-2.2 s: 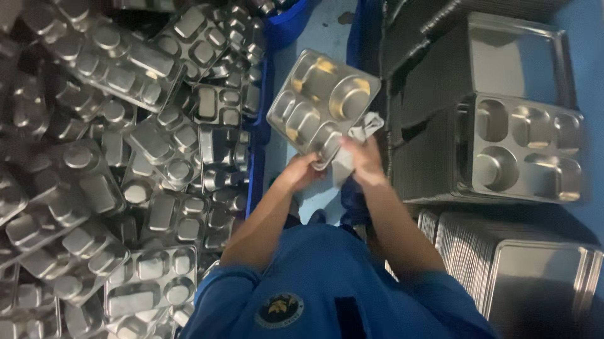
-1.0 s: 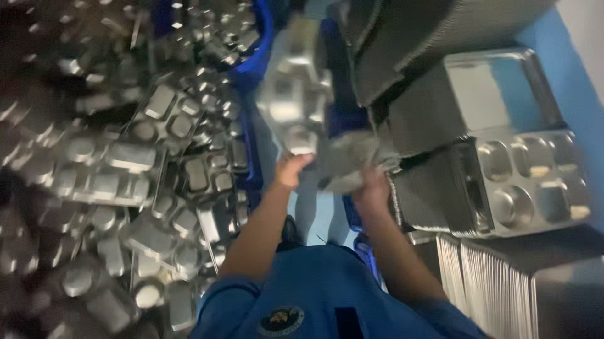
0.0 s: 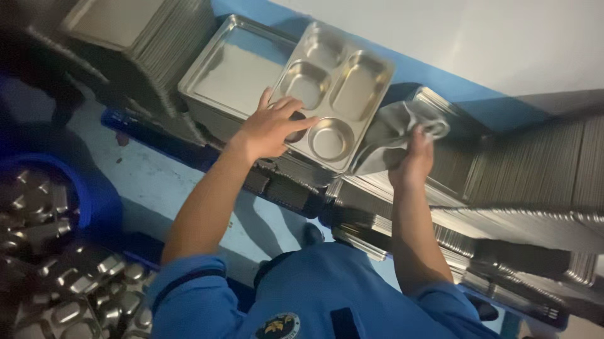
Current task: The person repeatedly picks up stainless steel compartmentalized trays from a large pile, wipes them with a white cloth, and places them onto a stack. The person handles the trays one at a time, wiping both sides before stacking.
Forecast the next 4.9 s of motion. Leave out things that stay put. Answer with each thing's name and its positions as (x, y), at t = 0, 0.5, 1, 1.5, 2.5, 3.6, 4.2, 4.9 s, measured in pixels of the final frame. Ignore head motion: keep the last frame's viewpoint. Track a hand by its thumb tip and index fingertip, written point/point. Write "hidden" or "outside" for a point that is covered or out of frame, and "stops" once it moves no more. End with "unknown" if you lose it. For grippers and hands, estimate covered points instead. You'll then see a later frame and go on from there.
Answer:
white cloth: (392, 135) (319, 103) (306, 118) (131, 268) outside outside outside (83, 334)
left hand: (283, 141)/(319, 120) (319, 150)/(312, 101) (319, 131)/(271, 86) (116, 286)/(118, 285) outside outside outside outside
right hand: (424, 123)/(420, 112) (301, 122)/(298, 97) (293, 129)/(289, 104) (132, 245)/(115, 247) outside outside outside (100, 308)/(70, 338)

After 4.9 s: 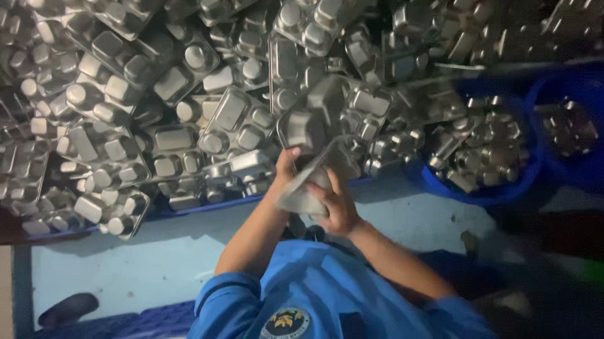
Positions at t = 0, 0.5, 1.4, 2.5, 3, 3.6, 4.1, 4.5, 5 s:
white cloth: (311, 186) (312, 162) (303, 165) (255, 223) (326, 160) (345, 125) (267, 145) (263, 109) (283, 146)
steel compartment tray: (316, 127) (276, 146) (199, 161) (184, 142) (264, 148) (286, 149) (244, 114) (245, 111) (254, 130)
left hand: (298, 153)/(309, 140) (247, 181)/(258, 153) (147, 205)/(173, 165) (151, 207)/(166, 144) (270, 237)/(294, 180) (241, 165)/(254, 156) (197, 133)/(211, 124) (208, 137)/(225, 119) (216, 153)/(243, 121)
right hand: (318, 205)/(315, 184) (317, 166)/(317, 143) (317, 169)/(305, 153) (253, 188)/(262, 178) (313, 169)/(310, 160) (317, 144)/(322, 126) (279, 143)/(286, 112) (219, 143)/(251, 118) (256, 158)/(283, 147)

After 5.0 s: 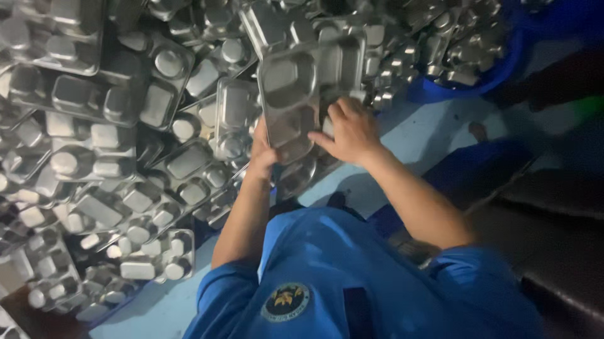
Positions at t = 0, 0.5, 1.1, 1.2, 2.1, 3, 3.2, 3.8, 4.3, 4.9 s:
white cloth: (335, 113) (344, 128) (438, 104) (437, 103) (326, 123) (441, 263) (402, 331) outside outside (383, 156)
steel compartment tray: (310, 108) (323, 125) (316, 120) (315, 121) (353, 134) (409, 145) (469, 251) outside outside hidden
left hand: (279, 150)/(283, 106) (299, 160)/(298, 125) (255, 162)/(275, 129) (254, 162)/(275, 129) (325, 163)/(309, 114) (350, 119)/(381, 121) (439, 200)/(456, 214) outside outside (373, 188)/(376, 159)
right hand: (315, 137)/(332, 115) (334, 136)/(343, 118) (480, 62)/(447, 64) (477, 63)/(446, 65) (340, 125)/(328, 112) (425, 257)/(445, 252) (418, 330)/(437, 331) outside outside (392, 162)/(387, 160)

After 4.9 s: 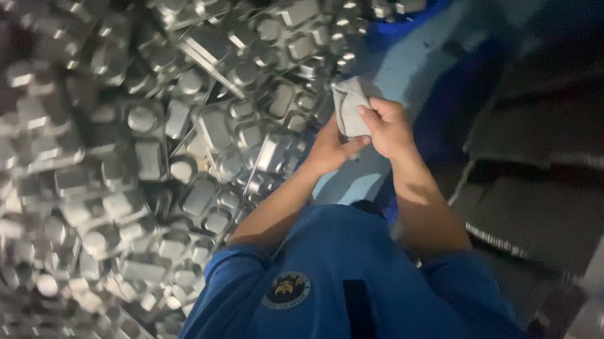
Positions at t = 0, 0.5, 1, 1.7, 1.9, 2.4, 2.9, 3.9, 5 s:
white cloth: (353, 106) (332, 91) (309, 149) (309, 85) (300, 75) (333, 21) (336, 24) outside (270, 103)
steel compartment tray: hidden hidden hidden hidden hidden outside outside (268, 9) (160, 91)
left hand: (357, 139)/(349, 113) (305, 144)/(301, 139) (320, 149)/(318, 147) (274, 107)/(262, 106) (267, 95)/(255, 95) (276, 11)/(272, 14) outside (258, 84)/(260, 75) (210, 158)/(191, 139)
right hand: (364, 108)/(360, 109) (359, 56)/(357, 56) (330, 147)/(326, 144) (313, 80)/(308, 78) (305, 70)/(301, 71) (337, 19)/(333, 18) (344, 14)/(340, 17) outside (262, 84)/(242, 87)

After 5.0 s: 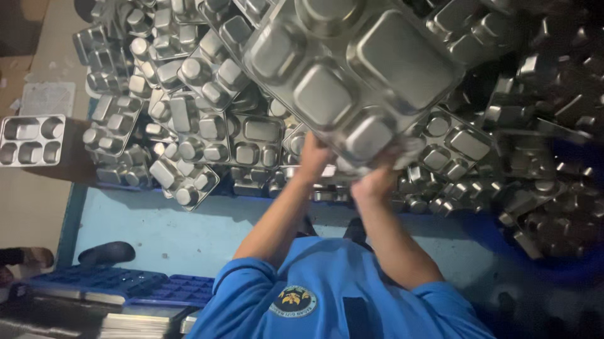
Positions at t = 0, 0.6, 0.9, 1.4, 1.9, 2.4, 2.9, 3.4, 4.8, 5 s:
white cloth: (382, 162) (501, 117) (474, 119) (425, 121) (387, 142) (400, 144) (372, 182) (405, 137) (390, 207) (448, 190)
steel compartment tray: (351, 71) (399, 123) (391, 113) (365, 110) (384, 113) (396, 127) (357, 114) (360, 126) (449, 89) (456, 101)
left hand: (314, 134)/(321, 110) (303, 132)/(334, 108) (339, 151)/(363, 125) (363, 142)/(355, 96) (375, 152)/(374, 102) (381, 172)/(392, 133) (332, 130)/(344, 118) (321, 142)/(336, 122) (407, 166)/(420, 110) (413, 195)/(453, 132)
right hand: (397, 149)/(384, 132) (498, 113)/(482, 102) (411, 128)/(406, 121) (462, 132)/(437, 100) (379, 148)/(414, 114) (396, 140)/(415, 118) (376, 188)/(378, 162) (401, 148)/(402, 135) (432, 161)/(410, 153) (449, 174)/(424, 163)

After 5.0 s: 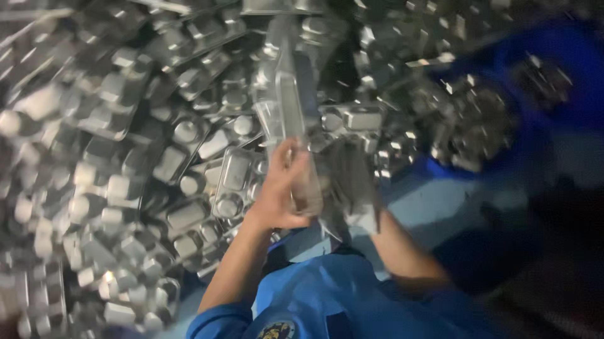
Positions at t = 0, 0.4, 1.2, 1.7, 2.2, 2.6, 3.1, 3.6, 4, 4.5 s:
white cloth: (349, 188) (357, 269) outside outside outside outside (317, 229) (299, 215) (289, 212) (288, 205)
steel compartment tray: (293, 127) (332, 202) outside outside outside outside hidden hidden hidden hidden
left hand: (313, 222)/(305, 155) (299, 242)/(299, 190) outside outside outside outside (295, 233)/(303, 219) (277, 223)/(267, 210) (267, 228)/(247, 218) (242, 242)/(229, 248)
right hand: (339, 176)/(319, 175) (358, 244)/(362, 234) outside outside outside outside (323, 239)/(320, 224) (295, 216)/(300, 207) (289, 214)/(290, 203) (286, 207)/(288, 196)

